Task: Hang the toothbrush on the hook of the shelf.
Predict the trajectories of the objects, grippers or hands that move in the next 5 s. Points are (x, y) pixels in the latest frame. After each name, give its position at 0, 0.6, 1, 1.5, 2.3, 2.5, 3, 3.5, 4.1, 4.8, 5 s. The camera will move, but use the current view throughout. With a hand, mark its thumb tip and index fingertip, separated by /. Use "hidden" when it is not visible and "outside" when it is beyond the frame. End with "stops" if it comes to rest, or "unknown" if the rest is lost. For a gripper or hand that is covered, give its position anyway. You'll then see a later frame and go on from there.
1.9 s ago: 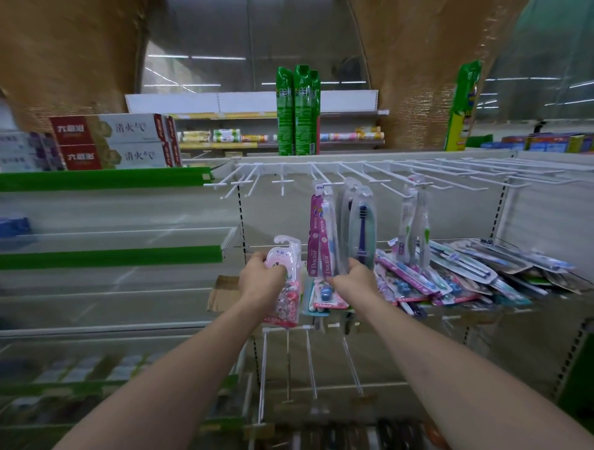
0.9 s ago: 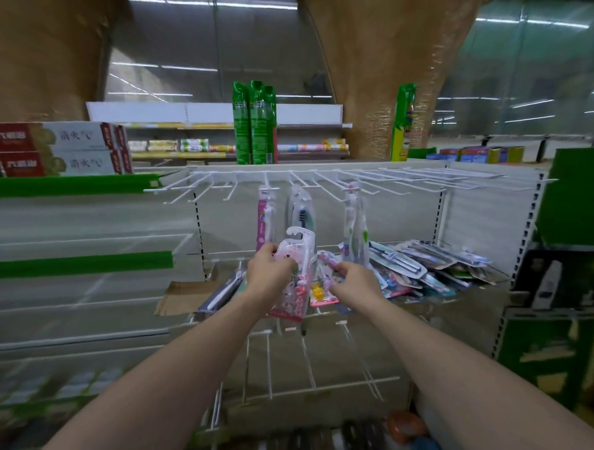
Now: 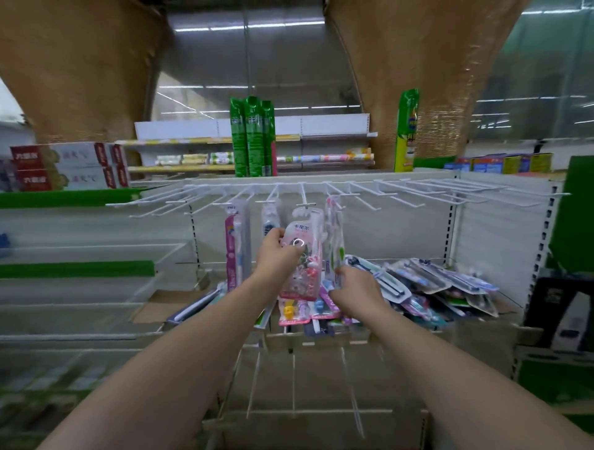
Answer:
pink children's toothbrush pack with pink figure: (303, 253) (302, 246) (304, 240) stops
oval twin pack of black-bristled toothbrushes: hidden hidden hidden hidden (446, 273) (446, 273) (446, 273) (447, 273) (450, 275) (438, 261) (431, 265)
left hand: (300, 246)/(297, 239) (299, 238)/(295, 229) (309, 249)/(296, 265) (314, 288)/(311, 291) (374, 290)/(370, 287) (387, 288)/(383, 284) (418, 264)/(407, 266) (414, 270)/(407, 264) (414, 265)/(415, 270) (394, 257)/(390, 261) (396, 247)/(388, 262)
right hand: (335, 291)/(335, 270) (335, 281)/(335, 270) (333, 278)/(336, 271) (344, 306)/(344, 290) (405, 305)/(403, 294) (423, 300)/(418, 287) (456, 270)/(457, 267) (440, 275)/(449, 274) (447, 276)/(458, 277) (431, 266)/(444, 259) (423, 270)/(437, 264)

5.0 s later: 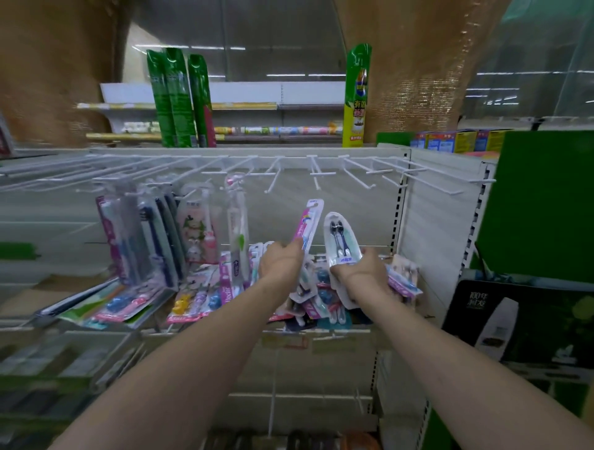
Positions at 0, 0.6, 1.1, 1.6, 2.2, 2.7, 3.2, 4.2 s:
magenta and white Doctor toothbrush pack: (303, 245) (202, 284) (80, 286) (51, 267) (51, 253) (75, 248) (99, 234) (95, 238)
oval twin pack of black-bristled toothbrushes: (344, 259) (260, 287) (147, 287) (108, 263) (132, 245) (142, 245) (149, 235) (138, 241)
left hand: (299, 237)/(296, 254) (215, 299)/(213, 283) (102, 302)/(105, 282) (73, 282)/(73, 267) (74, 267)/(71, 255) (94, 262)/(97, 250) (114, 254)/(113, 247) (96, 281)/(92, 284)
right hand: (334, 265)/(353, 257) (251, 300)/(277, 284) (145, 309)/(176, 284) (110, 287)/(140, 256) (115, 272)/(162, 246) (134, 274)/(172, 252) (140, 261)/(178, 245) (128, 288)/(141, 296)

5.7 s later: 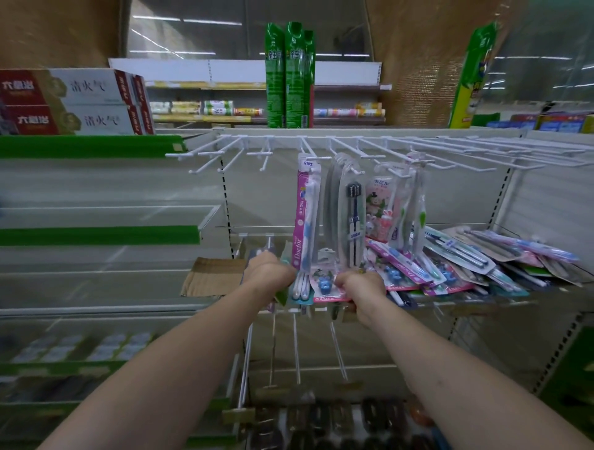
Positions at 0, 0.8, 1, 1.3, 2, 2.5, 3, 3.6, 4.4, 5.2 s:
pink children's toothbrush pack with blue figure: (327, 278) (326, 295) (323, 305) (326, 315) (328, 328) (301, 303) (318, 276) (424, 238) (392, 210) (383, 209)
green toothbrush pack: (283, 276) (283, 284) (282, 292) (281, 300) (263, 322) (223, 296) (251, 273) (353, 259) (349, 238) (353, 250)
left hand: (289, 271)/(279, 268) (285, 276)/(274, 280) (283, 288)/(270, 289) (282, 299)/(271, 297) (267, 333)/(255, 325) (225, 308)/(223, 299) (248, 290)/(250, 274) (355, 273)/(350, 257) (350, 249)/(351, 234) (362, 268)/(353, 249)
right hand: (335, 284)/(343, 277) (332, 296)/(351, 293) (327, 309)/(341, 304) (330, 324)/(340, 314) (333, 348)/(334, 338) (300, 327)/(305, 315) (320, 302)/(325, 290) (429, 265)/(430, 250) (396, 222)/(395, 216) (391, 231)/(401, 238)

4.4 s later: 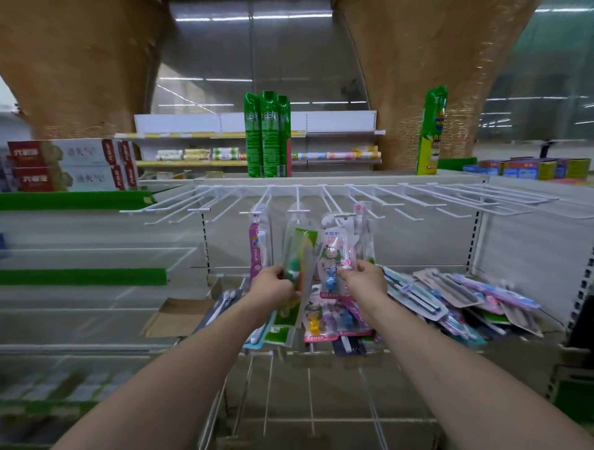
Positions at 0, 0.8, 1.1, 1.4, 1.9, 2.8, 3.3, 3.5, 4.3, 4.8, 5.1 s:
green toothbrush pack: (293, 283) (296, 296) (293, 313) (274, 327) (210, 316) (177, 286) (187, 283) (192, 283) (216, 264) (217, 270) (217, 270)
black twin toothbrush pack: (219, 310) (219, 310) (219, 310) (219, 310) (219, 310) (219, 310) (219, 310) (219, 310) (219, 310) (219, 310) (208, 325)
teal and white twin toothbrush pack: (259, 332) (259, 332) (259, 332) (259, 332) (259, 332) (259, 332) (259, 332) (259, 332) (259, 332) (259, 332) (250, 319)
left hand: (293, 295)/(295, 279) (300, 314)/(297, 294) (296, 330)/(290, 310) (280, 342)/(272, 320) (224, 325)/(221, 310) (195, 293)/(198, 282) (202, 293)/(205, 280) (206, 292)/(208, 280) (226, 282)/(225, 274) (228, 315)/(209, 315) (227, 329)/(209, 322)
right hand: (341, 268)/(342, 262) (333, 277)/(350, 283) (338, 299)/(347, 305) (319, 313)/(332, 328) (267, 317)/(281, 313) (231, 308)/(248, 303) (235, 306)/(255, 299) (235, 306)/(254, 301) (248, 299)/(257, 297) (239, 319)/(255, 315) (237, 326)/(252, 319)

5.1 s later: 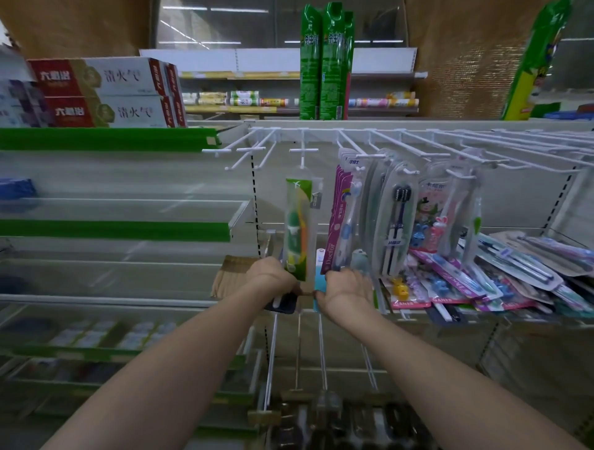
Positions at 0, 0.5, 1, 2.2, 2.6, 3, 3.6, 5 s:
black twin toothbrush pack: (283, 286) (274, 277) (270, 270) (242, 306) (236, 308) (203, 329) (175, 270) (211, 225)
teal and white twin toothbrush pack: (326, 280) (319, 297) (314, 297) (310, 348) (307, 366) (276, 390) (226, 312) (259, 232)
left hand: (307, 291)/(284, 283) (289, 291)/(273, 283) (287, 282)/(270, 277) (255, 308)/(242, 307) (243, 313)/(230, 315) (215, 338)/(188, 335) (171, 302)/(162, 276) (213, 249)/(208, 232)
right hand: (317, 288)/(330, 281) (310, 298)/(324, 290) (295, 298)/(315, 286) (288, 362)/(320, 332) (289, 381)/(314, 345) (261, 410)/(287, 354) (216, 323)/(246, 290) (253, 242)/(273, 216)

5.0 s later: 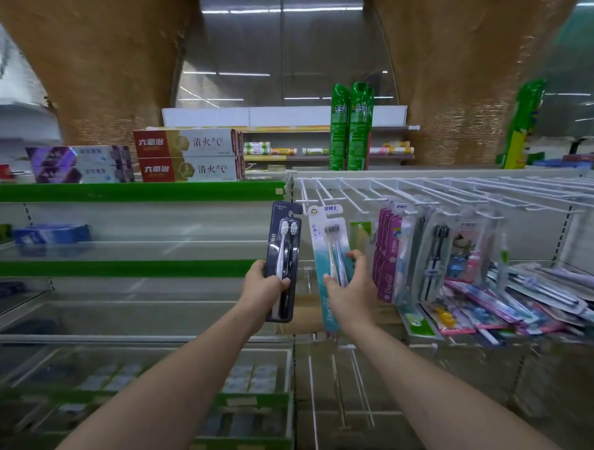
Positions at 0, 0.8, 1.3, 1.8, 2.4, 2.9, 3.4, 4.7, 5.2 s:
black twin toothbrush pack: (282, 262) (281, 264) (288, 274) (295, 265) (298, 260) (299, 254) (303, 250) stops
teal and white twin toothbrush pack: (331, 266) (326, 252) (326, 252) (326, 252) (326, 252) (326, 252) (326, 252) (329, 249) (327, 247)
left hand: (286, 282)/(281, 268) (283, 287)/(280, 269) (292, 302)/(290, 278) (300, 290)/(296, 270) (302, 281)/(297, 265) (303, 276)/(296, 263) (303, 282)/(291, 267) (304, 262)/(282, 243) (304, 263)/(298, 250)
right hand: (325, 275)/(342, 252) (326, 280)/(352, 260) (327, 293)/(349, 276) (333, 296)/(354, 280) (334, 290)/(350, 278) (334, 286)/(344, 279) (332, 288)/(343, 284) (329, 258)/(342, 251) (322, 249)/(327, 252)

